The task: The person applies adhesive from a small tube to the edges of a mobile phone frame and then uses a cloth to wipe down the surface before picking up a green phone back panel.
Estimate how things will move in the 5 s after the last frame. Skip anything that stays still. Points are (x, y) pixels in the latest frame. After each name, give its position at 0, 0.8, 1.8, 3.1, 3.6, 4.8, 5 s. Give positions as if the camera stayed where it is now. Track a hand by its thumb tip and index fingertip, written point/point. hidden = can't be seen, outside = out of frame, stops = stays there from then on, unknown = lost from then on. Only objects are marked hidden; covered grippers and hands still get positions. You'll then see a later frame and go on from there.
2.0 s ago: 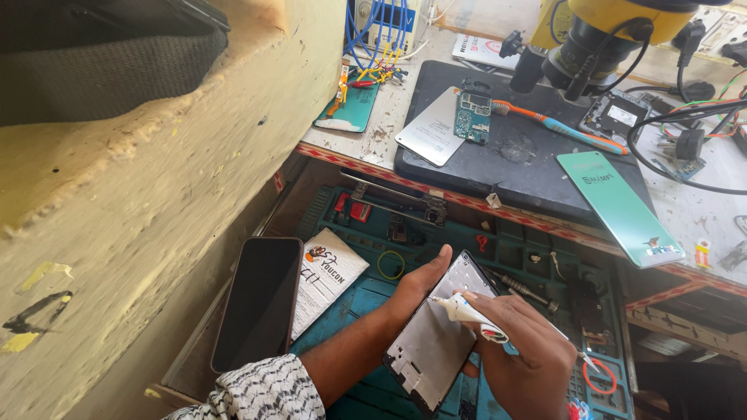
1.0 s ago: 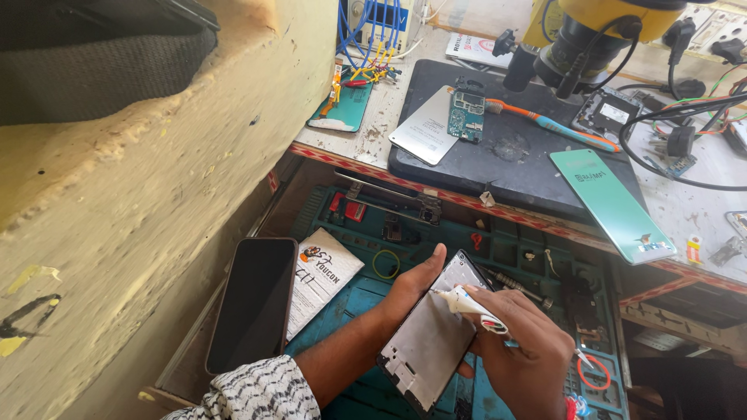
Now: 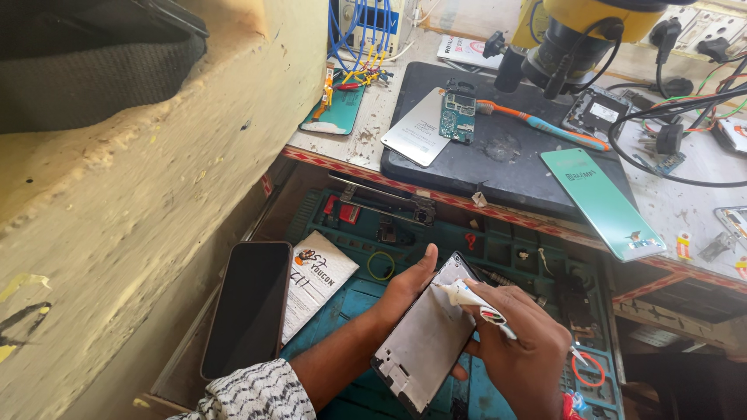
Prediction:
small white adhesive tube: (472, 301) (476, 297) (484, 290) (488, 287) (495, 285) (503, 279) (505, 281)
left hand: (428, 243)/(485, 289) (430, 245)/(488, 286) (432, 246)/(495, 288) (431, 248)/(496, 289) (432, 249)/(502, 291) (435, 249)/(505, 293) (436, 250)/(506, 296)
right hand: (477, 307)/(473, 278) (486, 305)/(481, 274) (493, 303)/(486, 270) (492, 297)/(491, 269) (498, 294)/(496, 267) (507, 290)/(508, 260) (507, 291)/(509, 261)

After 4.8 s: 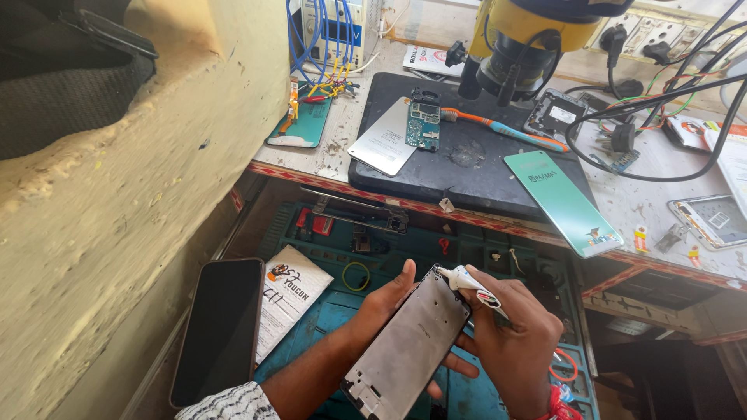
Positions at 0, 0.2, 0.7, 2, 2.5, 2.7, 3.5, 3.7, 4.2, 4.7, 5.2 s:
black phone frame with silver plate: (407, 346) (407, 348) (409, 346) (410, 347) (413, 342) (422, 343) (440, 351) (436, 354) (429, 349) stops
small white adhesive tube: (469, 283) (471, 284) (470, 287) (470, 284) (483, 280) (486, 279) (450, 303) (447, 302) (430, 314) (423, 313) (424, 312)
left hand: (405, 257)/(474, 296) (406, 258)/(475, 299) (405, 258)/(472, 299) (407, 262)/(472, 300) (401, 258)/(463, 291) (396, 263)/(457, 287) (374, 289)/(445, 299) (368, 281)/(444, 300) (361, 276)/(440, 282) stops
right hand: (474, 294)/(472, 265) (474, 295)/(474, 265) (475, 296)/(474, 268) (476, 293)/(476, 267) (482, 288)/(490, 262) (482, 288)/(488, 261) (446, 309)/(453, 280) (444, 310)/(446, 279) (432, 321)/(429, 291) (428, 319)/(427, 293) (436, 321)/(429, 291)

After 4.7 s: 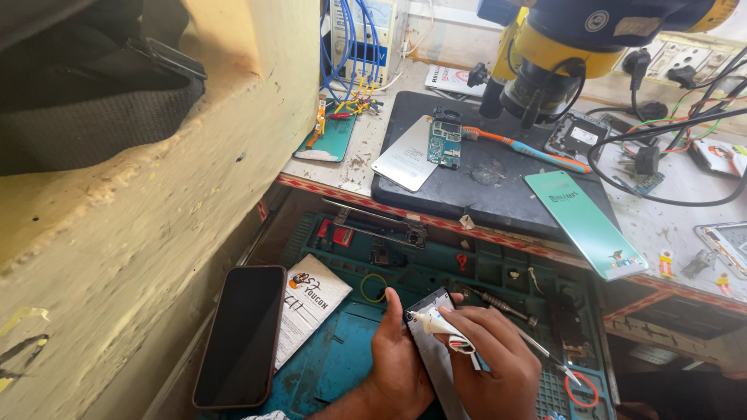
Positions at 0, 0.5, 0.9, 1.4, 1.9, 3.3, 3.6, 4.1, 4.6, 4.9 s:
right hand: (447, 334)/(446, 308) (455, 336)/(448, 306) (453, 336)/(449, 305) (452, 337)/(446, 306) (458, 337)/(451, 305) stops

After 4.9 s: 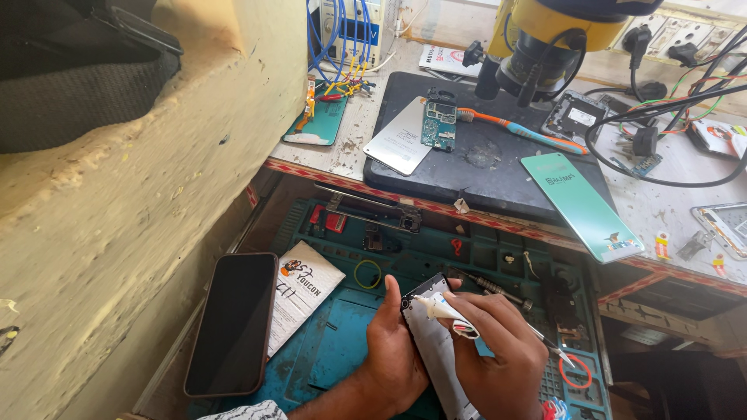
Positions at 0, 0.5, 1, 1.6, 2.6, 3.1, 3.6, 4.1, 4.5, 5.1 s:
small white adhesive tube: (446, 313) (466, 298) (503, 283) (518, 277) (470, 290) (472, 290) (468, 292) (467, 292) (466, 292) (473, 289)
right hand: (459, 325)/(452, 293) (462, 306)/(469, 278) (496, 287)/(500, 270) (510, 282)/(517, 269) (469, 297)/(469, 276) (473, 295)/(471, 276) (471, 298)/(469, 277) (469, 299)/(469, 277) (469, 299)/(470, 277) (478, 295)/(474, 274)

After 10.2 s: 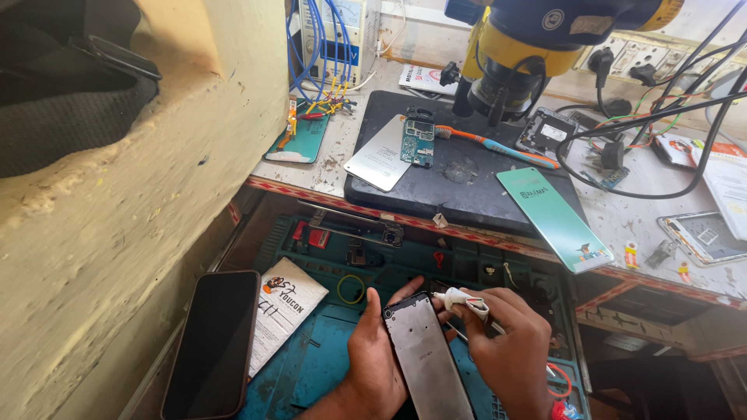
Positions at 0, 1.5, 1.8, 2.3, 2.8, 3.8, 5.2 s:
black phone frame with silver plate: (426, 362) (427, 360) (426, 360) (426, 361) (425, 361) (426, 361) (355, 343)
small white adhesive tube: (462, 301) (460, 303) (460, 303) (459, 304) (459, 303) (461, 304) (501, 293)
left hand: (363, 286)/(421, 280) (365, 286)/(424, 279) (364, 285)/(422, 279) (364, 286)/(423, 279) (365, 285)/(423, 281) (363, 285)/(421, 280) (257, 302)/(333, 306)
right hand: (461, 308)/(465, 289) (460, 311)/(463, 289) (461, 312)/(463, 290) (460, 313)/(462, 291) (460, 310)/(462, 289) (462, 313)/(465, 294) (494, 300)/(499, 287)

